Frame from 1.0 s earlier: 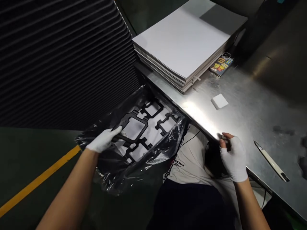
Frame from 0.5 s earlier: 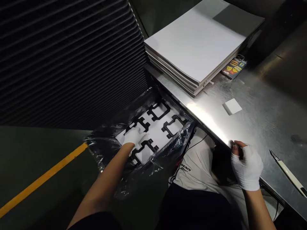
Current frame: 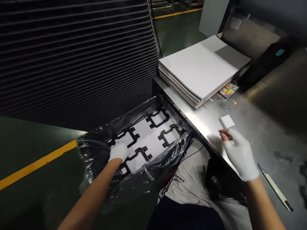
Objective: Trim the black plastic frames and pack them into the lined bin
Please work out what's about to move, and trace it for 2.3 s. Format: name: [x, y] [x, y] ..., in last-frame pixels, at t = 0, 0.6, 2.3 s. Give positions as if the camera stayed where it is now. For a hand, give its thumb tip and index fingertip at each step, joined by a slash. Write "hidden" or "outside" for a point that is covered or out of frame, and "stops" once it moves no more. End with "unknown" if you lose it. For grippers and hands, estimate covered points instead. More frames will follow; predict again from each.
black plastic frame: [124, 139] [131, 133] [131, 133]
white liner sheet: [204, 65] [205, 61] [143, 141]
left hand: [136, 144]/[131, 142] [154, 154]/[154, 154] [161, 136]/[158, 137]
right hand: [227, 139]/[224, 138] [212, 95]/[207, 95] [201, 148]/[197, 138]

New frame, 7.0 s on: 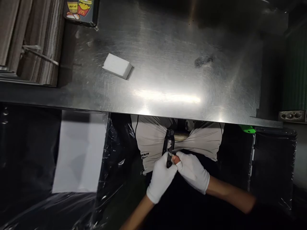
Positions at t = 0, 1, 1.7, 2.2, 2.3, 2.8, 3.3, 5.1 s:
black plastic frame: [169, 147] [162, 150] [162, 149] [161, 149] [160, 148] [168, 154] [169, 153] [103, 126]
white utility knife: [177, 158] [182, 162] [182, 162] [191, 152] [192, 151] [176, 162] [176, 159] [200, 149]
left hand: [177, 158]/[174, 164] [178, 160]/[169, 160] [177, 159]/[169, 165] [174, 155]/[170, 162] [167, 152]/[169, 164] [158, 151]/[171, 155] [158, 150]/[172, 157] [80, 119]/[89, 164]
right hand: [173, 156]/[176, 165] [179, 162]/[185, 164] [180, 160]/[184, 165] [188, 151]/[191, 158] [189, 150]/[193, 158] [172, 162]/[178, 165] [174, 158]/[178, 164] [195, 149]/[197, 156]

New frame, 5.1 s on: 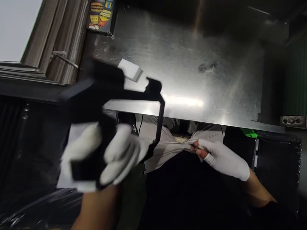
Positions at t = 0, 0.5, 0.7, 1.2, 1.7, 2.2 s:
black plastic frame: [115, 121] [191, 88] [198, 88] [200, 89] [199, 89] [166, 91]
white utility knife: [201, 149] [194, 109] [196, 107] [196, 107] [204, 97] [216, 93]
left hand: [96, 115]/[101, 154] [190, 78]/[193, 97] [197, 80]/[197, 100] [200, 81]/[199, 102] [199, 81]/[199, 102] [149, 78]/[149, 108]
right hand: [196, 149]/[198, 156] [194, 111]/[191, 103] [195, 109]/[193, 103] [197, 108]/[194, 105] [204, 100]/[201, 95] [205, 86]/[198, 77]

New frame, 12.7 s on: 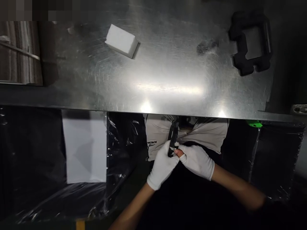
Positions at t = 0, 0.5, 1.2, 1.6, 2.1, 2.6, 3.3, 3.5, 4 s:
black plastic frame: [173, 137] [175, 137] [174, 136] [170, 147] [159, 146] [162, 144] [161, 144] [162, 145] [127, 138]
white utility knife: [177, 151] [180, 150] [179, 148] [184, 140] [178, 155] [180, 156] [180, 155] [181, 154] [231, 128]
left hand: [178, 152]/[179, 147] [179, 151]/[180, 149] [179, 151]/[179, 150] [168, 156]/[170, 154] [164, 141]/[167, 142] [177, 155]/[168, 152] [177, 153]/[169, 157] [178, 152]/[169, 158] [122, 134]/[144, 167]
right hand: [176, 151]/[176, 152] [177, 150]/[178, 153] [177, 148]/[179, 152] [178, 144]/[178, 137] [168, 156]/[168, 147] [179, 156]/[183, 157] [179, 154]/[184, 157] [180, 154]/[184, 156] [224, 125]/[217, 131]

